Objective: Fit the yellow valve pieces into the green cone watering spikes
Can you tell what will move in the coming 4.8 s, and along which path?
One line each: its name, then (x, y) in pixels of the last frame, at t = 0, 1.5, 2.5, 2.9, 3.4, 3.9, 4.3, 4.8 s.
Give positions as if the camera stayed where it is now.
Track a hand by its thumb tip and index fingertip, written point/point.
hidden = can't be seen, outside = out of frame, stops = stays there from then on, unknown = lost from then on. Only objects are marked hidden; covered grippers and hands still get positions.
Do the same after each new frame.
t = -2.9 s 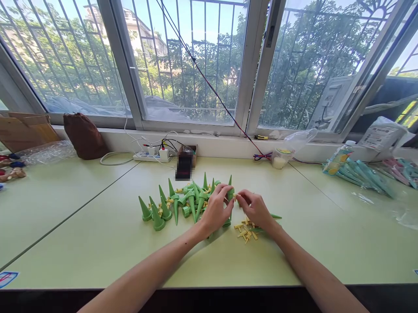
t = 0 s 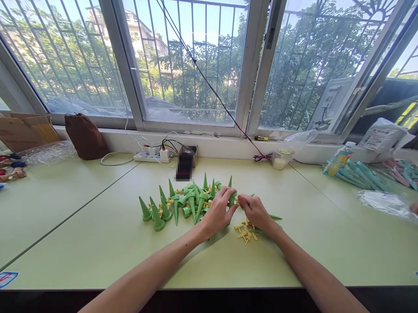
green cone watering spike: (232, 198) (235, 204) (230, 195) (215, 167) (181, 178) (175, 177) (183, 179) (186, 189)
small yellow valve piece: (237, 199) (241, 199) (237, 193) (220, 167) (186, 183) hidden hidden hidden
left hand: (236, 204)/(240, 194) (234, 205)/(242, 195) (235, 197)/(236, 196) (222, 173)/(218, 175) (190, 185)/(184, 187) (176, 184)/(173, 185) (184, 184)/(183, 183) (179, 195)/(180, 196)
right hand: (239, 196)/(245, 208) (243, 190)/(247, 206) (246, 189)/(247, 207) (245, 189)/(246, 207) (244, 190)/(246, 208) stops

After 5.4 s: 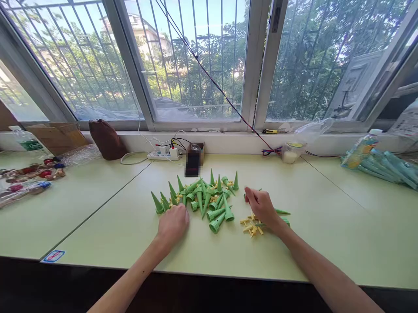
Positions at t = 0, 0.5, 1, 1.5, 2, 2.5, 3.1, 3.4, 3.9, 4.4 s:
left hand: (183, 211)/(182, 217) (185, 207)/(183, 213) (193, 197)/(189, 202) (193, 196)/(190, 195) (191, 198)/(190, 197) (192, 198)/(190, 195) (190, 192)/(198, 183) (202, 180)/(206, 179) (248, 218)/(243, 224) (253, 240)/(251, 243)
right hand: (246, 188)/(249, 204) (245, 189)/(249, 204) (245, 189)/(248, 205) (244, 189)/(248, 205) (244, 190)/(248, 206) (244, 190)/(247, 205) (244, 190)/(247, 206) (243, 190)/(247, 206) (248, 187)/(251, 201) (231, 189)/(230, 188)

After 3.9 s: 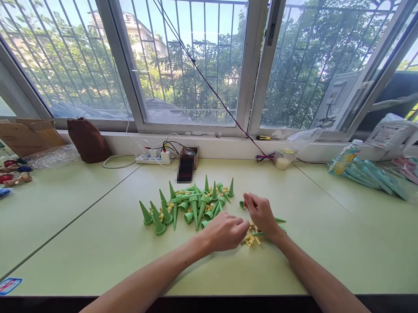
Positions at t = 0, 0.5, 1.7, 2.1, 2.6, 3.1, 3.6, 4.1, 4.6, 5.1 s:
green cone watering spike: hidden (219, 207) (219, 207) (219, 207) (232, 208) (230, 205) (233, 199) (236, 195) (234, 198) (225, 198)
left hand: (245, 228)/(240, 233) (250, 251)/(248, 255) (243, 226)/(239, 230) (243, 230)/(241, 233) (244, 227)/(238, 222) (239, 217)/(236, 218) (233, 211)/(238, 209) (231, 208)/(240, 205) (232, 206)/(237, 205) (230, 201)/(230, 205)
right hand: (245, 194)/(248, 208) (227, 196)/(226, 195) (224, 193)/(223, 194) (228, 200)/(223, 197) (238, 204)/(234, 203) (236, 204)/(231, 202) (245, 191)/(241, 188) (258, 194)/(255, 193) (252, 201)/(245, 199) (252, 194)/(247, 191)

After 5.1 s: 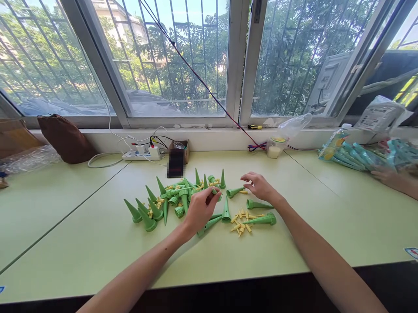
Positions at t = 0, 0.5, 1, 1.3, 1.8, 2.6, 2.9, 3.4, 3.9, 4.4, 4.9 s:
green cone watering spike: (214, 191) (216, 194) (218, 200) (219, 199) (217, 198) (215, 189) (215, 191) (215, 191) (216, 192) (218, 190) (219, 188)
small yellow valve piece: (244, 192) (244, 192) (237, 196) (235, 197) (234, 197) (216, 191) (216, 192) (216, 193) (218, 194) stops
left hand: (220, 193)/(220, 197) (222, 194)/(219, 202) (218, 188)/(220, 197) (216, 185)/(219, 195) (215, 185)/(215, 197) (218, 186)/(216, 187) (219, 188)/(218, 188) (219, 188)/(217, 187) (221, 190)/(220, 190) (223, 193)/(221, 191) (222, 194)/(224, 191)
right hand: (244, 185)/(238, 182) (244, 191)/(245, 192) (240, 197)/(241, 197) (238, 196)/(239, 197) (238, 197)/(238, 196) (228, 190)/(222, 194) (227, 191)/(220, 195) (227, 192)/(220, 196) (227, 190)/(222, 193) (228, 188)/(224, 189) (230, 187)/(227, 186)

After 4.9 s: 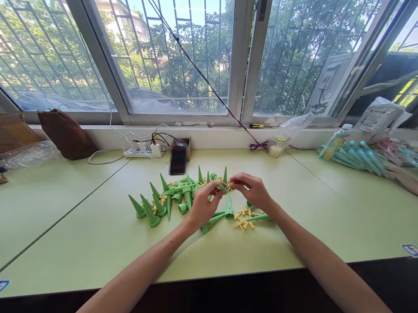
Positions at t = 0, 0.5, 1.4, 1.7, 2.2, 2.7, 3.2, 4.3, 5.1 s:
right hand: (233, 185)/(230, 183) (232, 188)/(232, 185) (231, 187)/(231, 190) (228, 191)/(227, 189) (229, 187)/(229, 189) (229, 188)/(229, 191) (228, 189)/(229, 193) (229, 187)/(231, 196) (230, 188)/(239, 197)

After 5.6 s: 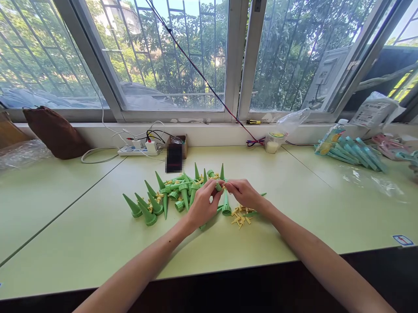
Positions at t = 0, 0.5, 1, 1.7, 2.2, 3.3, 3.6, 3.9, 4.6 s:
right hand: (225, 184)/(233, 194) (226, 186)/(230, 193) (225, 186)/(235, 194) (226, 184)/(234, 194) (225, 186)/(232, 195) (224, 185)/(232, 195) (231, 177)/(235, 188) (236, 189)/(237, 193) (246, 204)/(242, 206)

